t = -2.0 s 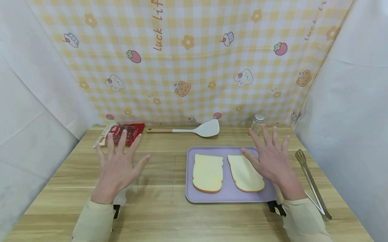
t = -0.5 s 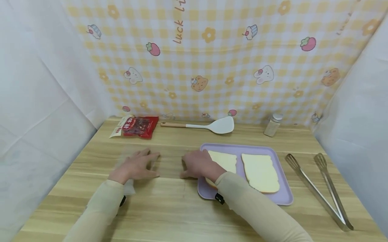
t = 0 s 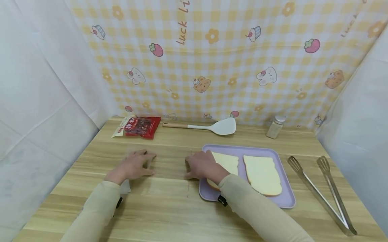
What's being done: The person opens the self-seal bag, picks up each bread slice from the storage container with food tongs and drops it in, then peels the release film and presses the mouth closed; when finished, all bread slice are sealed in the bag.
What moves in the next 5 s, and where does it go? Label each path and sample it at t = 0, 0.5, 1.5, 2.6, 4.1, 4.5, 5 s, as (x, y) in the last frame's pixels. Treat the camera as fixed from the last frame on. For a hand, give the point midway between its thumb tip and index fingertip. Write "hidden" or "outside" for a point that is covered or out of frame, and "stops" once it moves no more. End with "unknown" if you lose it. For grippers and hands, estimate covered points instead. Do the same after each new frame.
left hand: (153, 166) (154, 167) (152, 167) (148, 163) (145, 148) (146, 158) (146, 167)

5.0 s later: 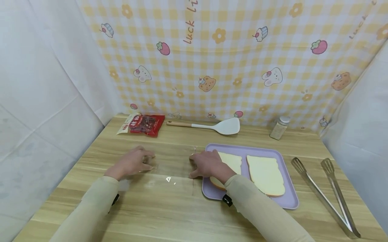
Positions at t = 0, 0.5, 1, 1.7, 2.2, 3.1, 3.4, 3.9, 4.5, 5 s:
left hand: (150, 164) (150, 166) (155, 162) (153, 162) (153, 164) (154, 164) (154, 163) (151, 164) (150, 158) (146, 153)

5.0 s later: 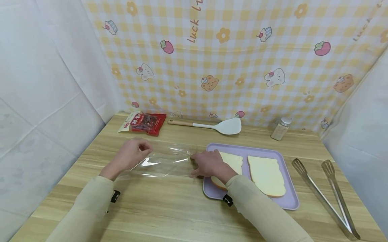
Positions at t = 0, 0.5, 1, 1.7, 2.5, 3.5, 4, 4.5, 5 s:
metal food tongs: (330, 196) (330, 196) (330, 196) (330, 196) (330, 196) (330, 196) (330, 194) (296, 195) (258, 197)
right hand: (188, 168) (188, 169) (188, 169) (191, 172) (218, 156) (336, 194) (332, 202) unknown

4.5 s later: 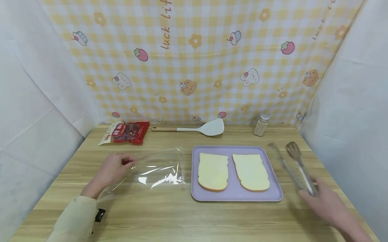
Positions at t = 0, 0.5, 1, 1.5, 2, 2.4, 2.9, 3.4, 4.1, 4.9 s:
metal food tongs: (278, 188) (242, 195) (235, 203) (240, 202) (237, 200) (239, 199) (234, 196) (231, 194) (228, 191) (233, 189)

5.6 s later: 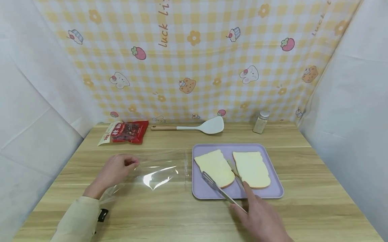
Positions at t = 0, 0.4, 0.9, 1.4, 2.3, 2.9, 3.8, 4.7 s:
slice of white bread: (215, 169) (214, 168) (214, 169) (214, 169) (215, 169) (214, 169) (210, 166) (200, 172)

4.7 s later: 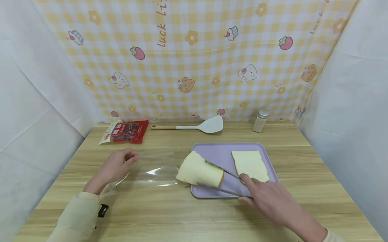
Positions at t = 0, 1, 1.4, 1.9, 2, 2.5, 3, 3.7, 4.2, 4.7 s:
metal food tongs: (229, 183) (225, 180) (224, 179) (220, 176) (220, 176) (220, 176) (218, 176) (212, 176) (204, 175) (193, 174)
slice of white bread: (199, 171) (195, 172) (193, 173) (190, 174) (189, 174) (190, 174) (188, 174) (181, 174) (173, 173) (162, 173)
left hand: (134, 159) (135, 158) (136, 158) (137, 159) (137, 159) (136, 159) (138, 159) (142, 160) stops
right hand: (239, 192) (237, 186) (235, 184) (231, 181) (231, 181) (233, 182) (230, 180) (224, 181) (215, 180) (203, 178)

